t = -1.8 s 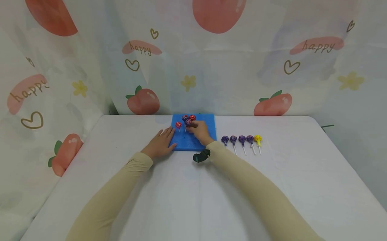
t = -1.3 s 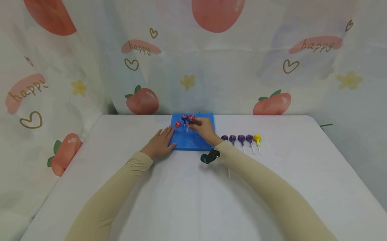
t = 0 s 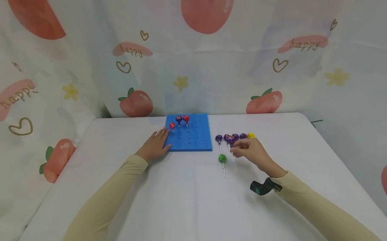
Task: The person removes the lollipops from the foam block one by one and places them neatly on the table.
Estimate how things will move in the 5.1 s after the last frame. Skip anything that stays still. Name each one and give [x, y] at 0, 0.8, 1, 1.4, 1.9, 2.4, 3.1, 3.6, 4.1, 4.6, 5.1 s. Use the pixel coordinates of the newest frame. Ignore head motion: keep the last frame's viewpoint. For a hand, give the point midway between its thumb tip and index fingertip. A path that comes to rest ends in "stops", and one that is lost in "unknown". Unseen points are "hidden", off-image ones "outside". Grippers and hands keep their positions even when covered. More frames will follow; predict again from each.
purple lollipop: [230, 142] [236, 160] [235, 160] [234, 160] stops
right hand: [237, 149] [243, 165] [243, 165] [241, 165] [240, 168] [240, 168] [243, 162] [225, 133] [200, 121] [195, 121] [194, 123]

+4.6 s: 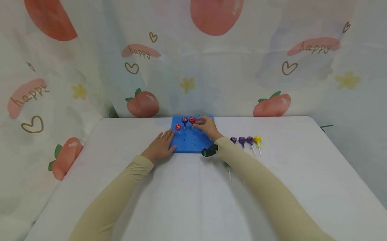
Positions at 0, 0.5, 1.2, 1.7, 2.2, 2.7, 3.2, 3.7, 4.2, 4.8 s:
red lollipop: [192, 121] [192, 121] [192, 121] [193, 121] [198, 117] [200, 117] [208, 118] [229, 125] [250, 141] [253, 158]
right hand: [202, 122] [200, 124] [200, 125] [200, 124] [203, 119] [205, 119] [214, 121] [235, 130] [255, 146] [258, 162]

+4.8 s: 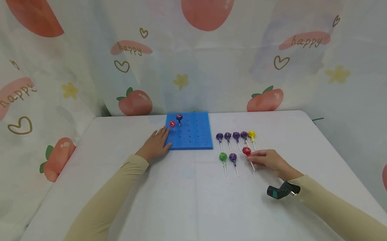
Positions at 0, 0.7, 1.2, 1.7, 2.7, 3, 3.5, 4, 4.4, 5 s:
right hand: [252, 157] [250, 162] [250, 164] stops

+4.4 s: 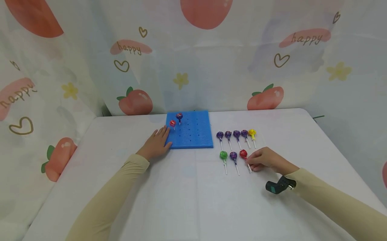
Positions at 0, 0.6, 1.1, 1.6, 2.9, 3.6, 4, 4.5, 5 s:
right hand: [253, 163] [252, 164] [251, 165] [252, 164] [256, 162] [238, 135] [215, 125] [199, 120] [191, 119]

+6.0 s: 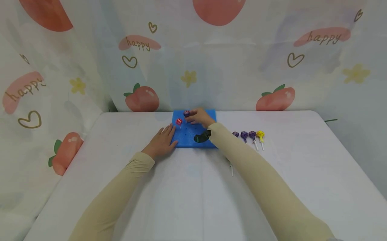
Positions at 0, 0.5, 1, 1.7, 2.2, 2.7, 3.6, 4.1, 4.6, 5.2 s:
purple lollipop: [187, 115] [193, 109] [206, 107] [231, 120] [255, 134] [269, 146] [265, 157] stops
right hand: [193, 117] [198, 111] [213, 111] [236, 126] [260, 139] [274, 150] [271, 161] [269, 162] [271, 165] [271, 165]

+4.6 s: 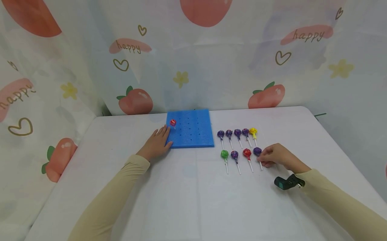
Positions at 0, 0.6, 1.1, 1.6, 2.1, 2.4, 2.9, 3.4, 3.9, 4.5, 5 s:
right hand: [264, 160] [264, 161] [264, 161] [267, 156] [250, 131] [222, 123] [196, 120] [185, 123] [181, 125] [180, 124] [181, 120]

